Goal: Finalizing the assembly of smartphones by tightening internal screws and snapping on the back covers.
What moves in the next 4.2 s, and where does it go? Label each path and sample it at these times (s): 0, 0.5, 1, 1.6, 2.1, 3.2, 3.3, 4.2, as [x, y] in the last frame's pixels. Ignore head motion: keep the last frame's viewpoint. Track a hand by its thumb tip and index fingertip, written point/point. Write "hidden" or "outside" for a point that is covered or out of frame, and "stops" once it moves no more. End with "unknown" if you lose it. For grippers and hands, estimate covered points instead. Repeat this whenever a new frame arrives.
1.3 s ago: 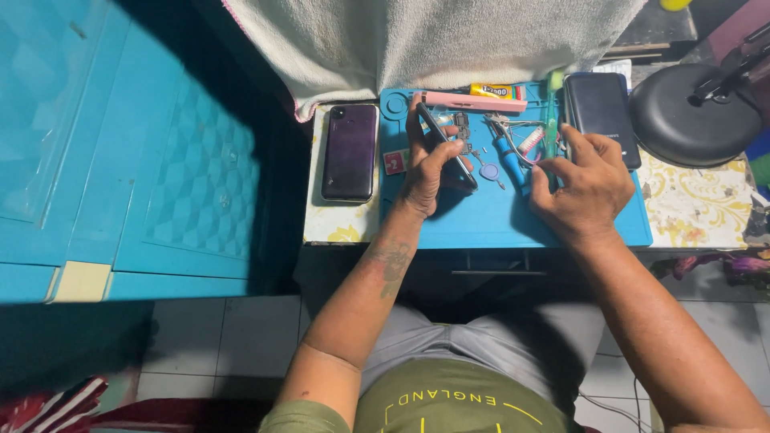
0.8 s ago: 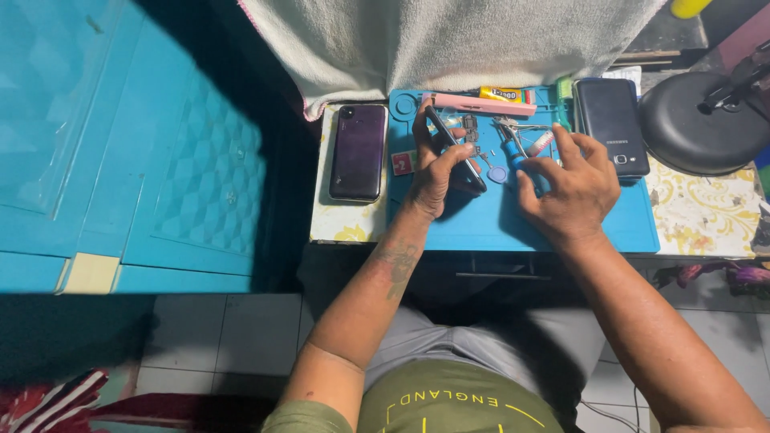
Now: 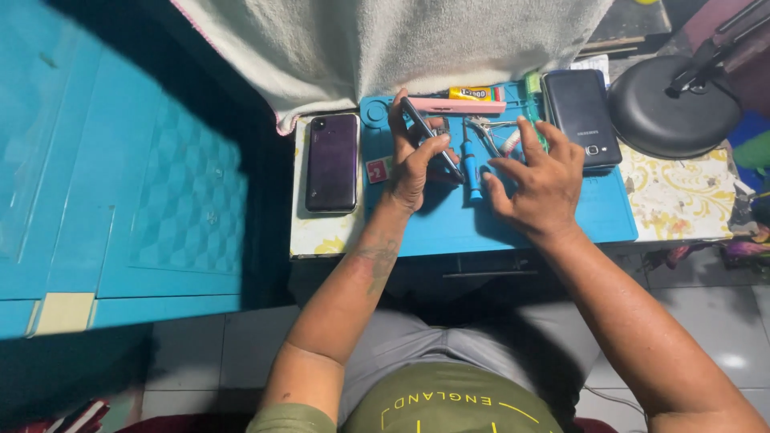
black smartphone: [432, 140] [428, 142] [418, 141] [432, 138] [433, 140] [436, 150] [434, 150] [435, 158]
small round blue pry tool: [486, 172] hidden hidden [506, 144] [475, 151] [473, 140] [466, 143] [458, 121]
left hand: [447, 136]/[408, 94] [443, 140]/[400, 96] [429, 135]/[387, 97] [448, 138]/[396, 90] [457, 142]/[404, 83] [433, 127]/[431, 111] [434, 128]/[430, 107] [435, 137]/[435, 109]
right hand: [488, 173]/[498, 167] [471, 187]/[481, 164] [468, 182]/[475, 170] [495, 146]/[513, 150] [469, 152]/[467, 154] [478, 139]/[472, 143] [470, 141]/[464, 147] [461, 119]/[464, 145]

